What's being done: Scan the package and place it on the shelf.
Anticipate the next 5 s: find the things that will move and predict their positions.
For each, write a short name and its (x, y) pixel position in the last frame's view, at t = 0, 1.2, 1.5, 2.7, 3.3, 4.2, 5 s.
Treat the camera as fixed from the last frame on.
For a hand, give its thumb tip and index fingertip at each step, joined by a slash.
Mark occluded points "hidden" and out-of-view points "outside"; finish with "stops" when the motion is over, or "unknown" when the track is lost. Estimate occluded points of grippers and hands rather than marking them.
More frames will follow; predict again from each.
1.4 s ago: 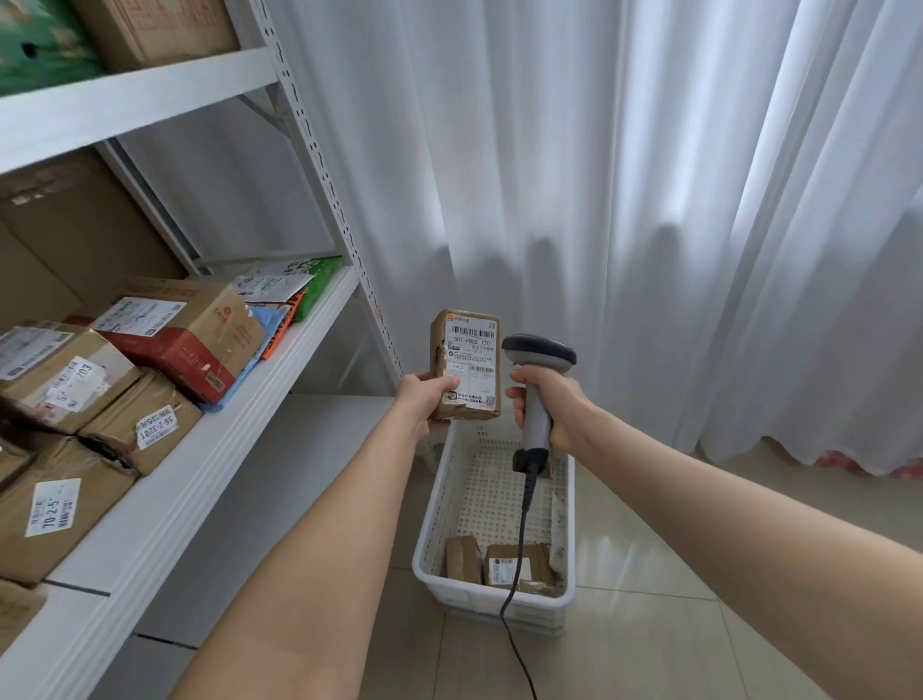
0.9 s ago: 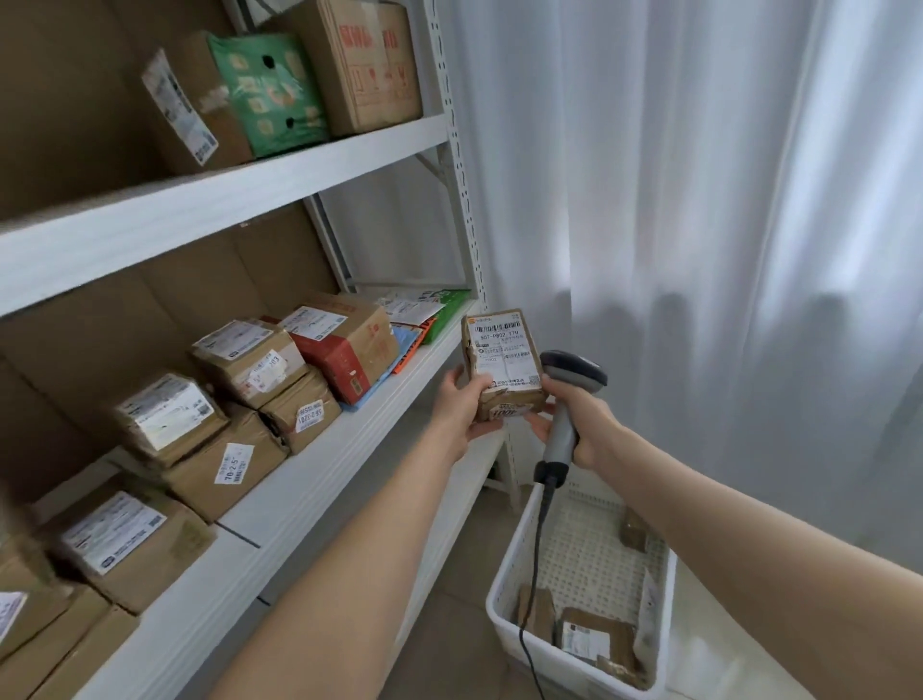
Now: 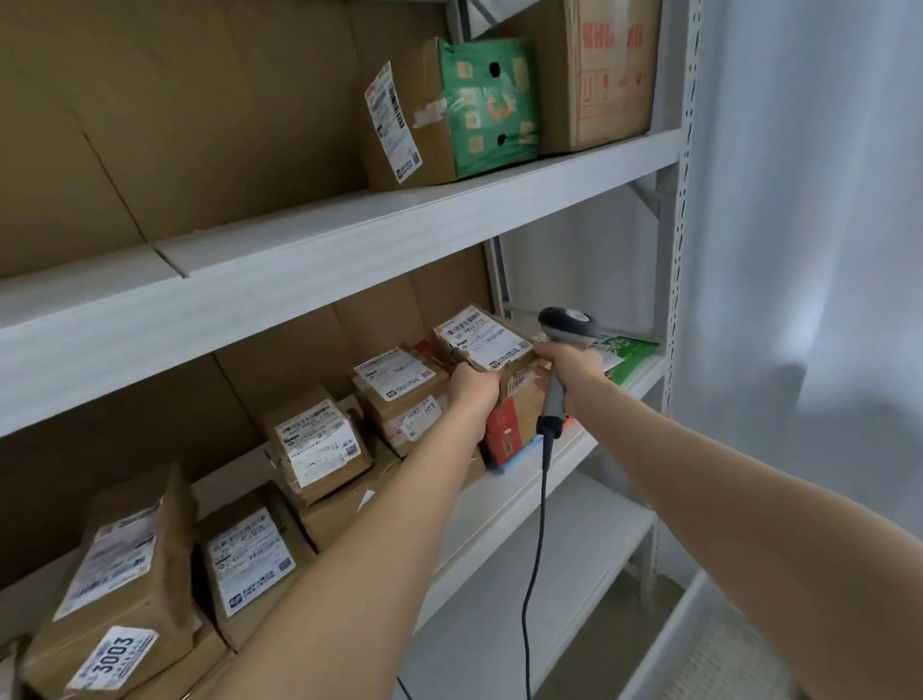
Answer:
gray corded barcode scanner: (561, 358) (814, 571) outside outside outside (844, 651) outside
small cardboard box with 4001 sticker: (487, 349) (462, 360) stops
medium cardboard box with blue-marked label: outside outside outside outside outside (749, 618) (893, 575)
left hand: (495, 368)/(489, 368) (708, 539)/(697, 513) (818, 681)/(796, 645) outside/(730, 690) outside (779, 619)/(702, 579) (921, 622)/(831, 540)
right hand: (529, 350)/(541, 354) (772, 547)/(768, 546) outside outside outside (813, 639)/(815, 633) outside

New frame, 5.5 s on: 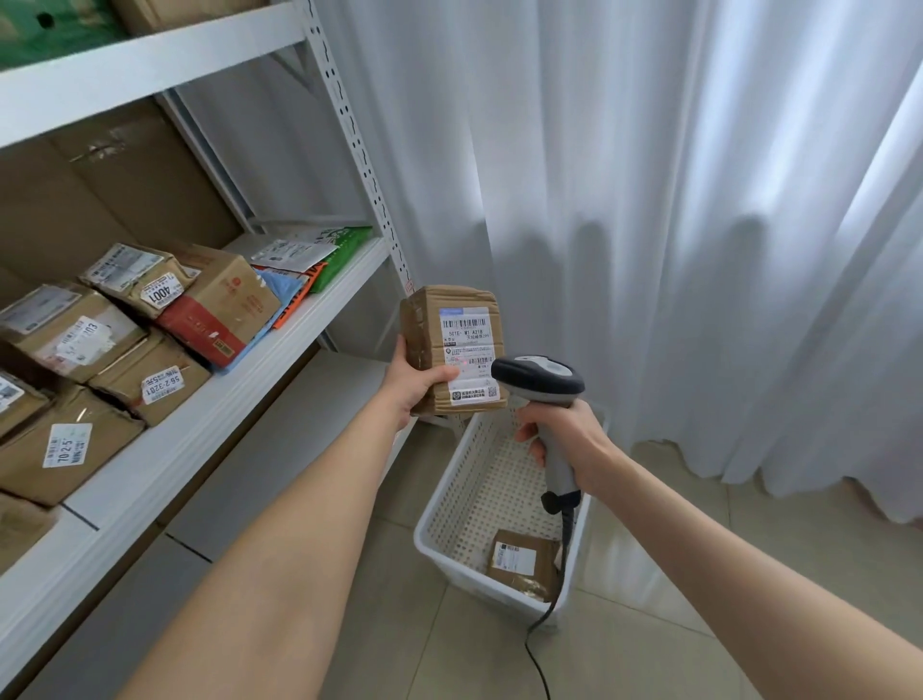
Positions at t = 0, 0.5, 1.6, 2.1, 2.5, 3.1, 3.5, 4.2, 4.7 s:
gray corded barcode scanner: (548, 416) (552, 413) (179, 410) outside outside (434, 472) (570, 443) (549, 520) (542, 528)
medium cardboard box with blue-marked label: (454, 349) (452, 343) (58, 395) outside outside outside stops
left hand: (460, 371)/(425, 336) (458, 368)/(425, 334) (5, 412)/(2, 419) outside outside (365, 461)/(370, 453) (513, 459)/(506, 454) (508, 518)/(494, 514) (509, 529)/(501, 534)
right hand: (518, 418)/(520, 424) (521, 415)/(525, 420) (123, 418)/(137, 397) outside outside (414, 455)/(415, 462) (550, 429)/(552, 434) (534, 508)/(541, 518) (527, 519)/(537, 529)

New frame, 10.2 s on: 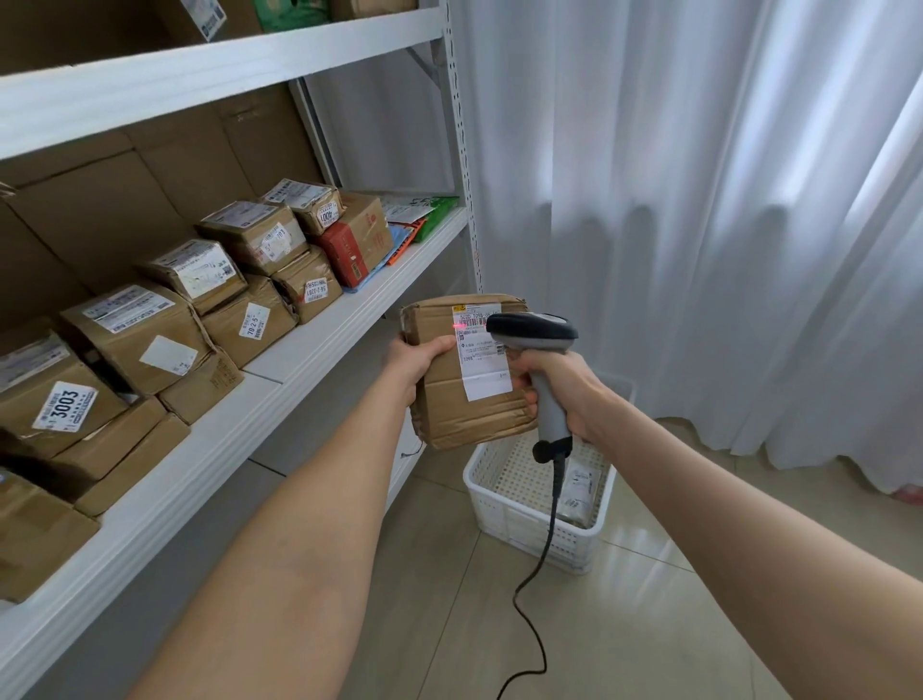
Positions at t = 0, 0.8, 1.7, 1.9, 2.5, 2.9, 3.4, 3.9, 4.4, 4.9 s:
gray corded barcode scanner: (542, 372) (526, 298) (379, 169) (335, 166) (330, 172) (401, 189) (562, 294) (592, 375) (586, 461) (574, 480)
large flat cardboard box: (470, 369) (457, 326) (284, 183) (250, 178) (248, 189) stops
white plastic mailer: (578, 489) (578, 489) (578, 489) (578, 489) (578, 489) (578, 489) (578, 489) (578, 489) (578, 489) (565, 472)
left hand: (461, 334)/(430, 338) (446, 281)/(418, 295) (262, 146)/(252, 173) (228, 146)/(226, 174) (208, 161)/(208, 172) (328, 144)/(323, 135) (514, 280)/(508, 277) (558, 364)/(553, 362) (564, 451)/(558, 449) (567, 487)/(569, 491)
right hand: (508, 372)/(512, 375) (496, 293)/(497, 296) (349, 153)/(363, 165) (309, 146)/(324, 161) (302, 155)/(320, 167) (377, 179)/(387, 180) (545, 278)/(548, 288) (578, 364)/(578, 370) (576, 447)/(578, 456) (568, 472)/(567, 479)

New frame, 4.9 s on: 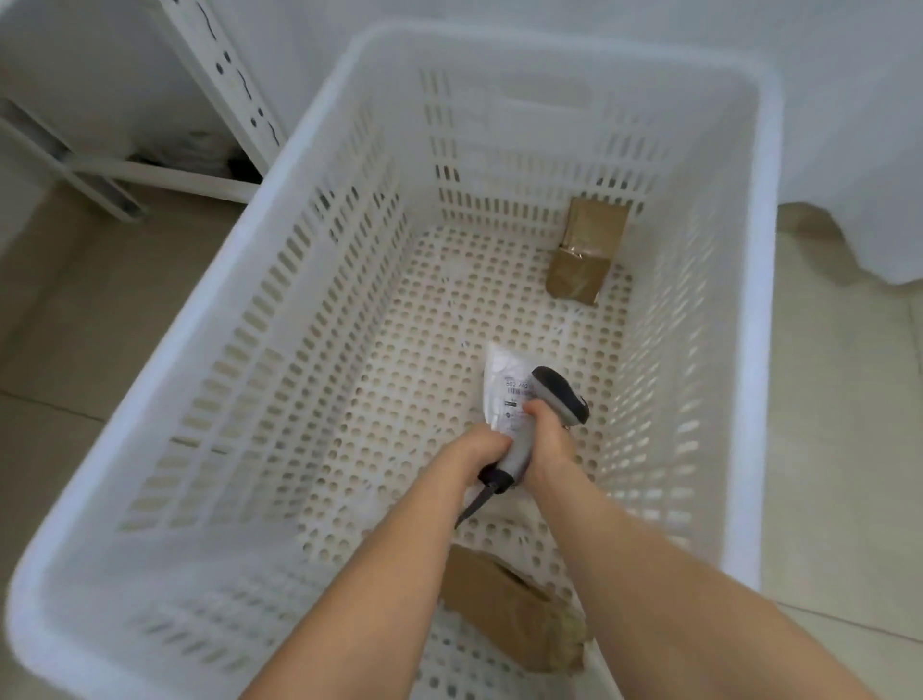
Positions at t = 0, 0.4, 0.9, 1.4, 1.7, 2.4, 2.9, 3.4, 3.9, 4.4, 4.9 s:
gray corded barcode scanner: (534, 421) (536, 320) hidden hidden hidden hidden hidden hidden hidden hidden hidden
white plastic mailer: (506, 397) (354, 221) hidden hidden hidden hidden hidden hidden hidden hidden hidden
left hand: (515, 440)/(520, 445) (359, 303)/(370, 287) unknown
right hand: (515, 402)/(513, 415) (498, 301)/(496, 296) unknown

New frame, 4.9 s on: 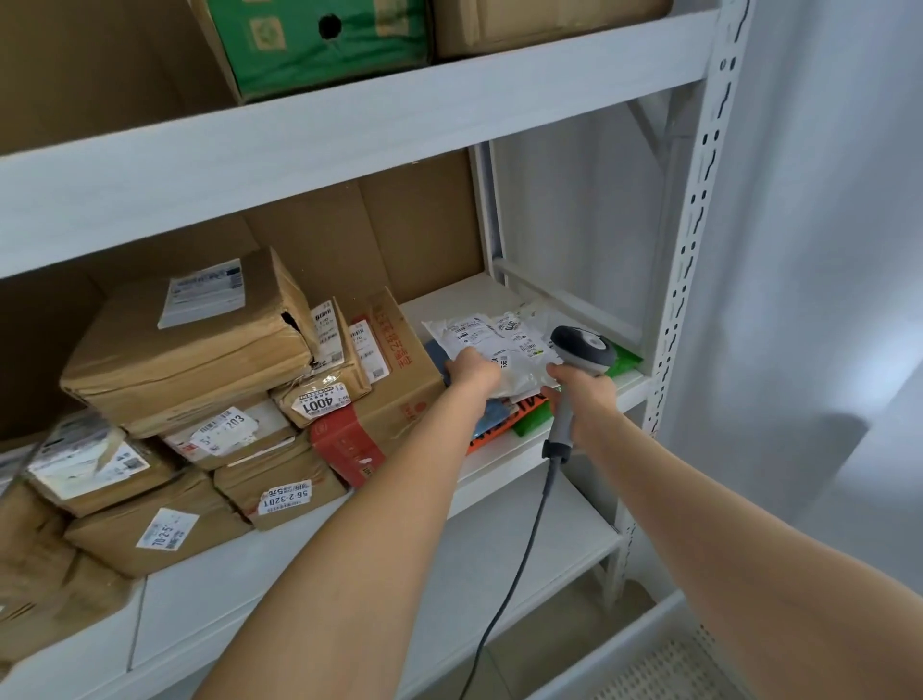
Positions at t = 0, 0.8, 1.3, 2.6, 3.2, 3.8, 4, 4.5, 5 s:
gray corded barcode scanner: (575, 381) (779, 636) outside outside outside outside outside hidden hidden
white plastic mailer: (485, 352) (502, 374) stops
left hand: (483, 376)/(474, 358) (649, 533)/(649, 498) outside outside outside outside outside outside outside
right hand: (547, 368)/(561, 369) (738, 592)/(748, 603) outside outside outside outside outside outside unknown

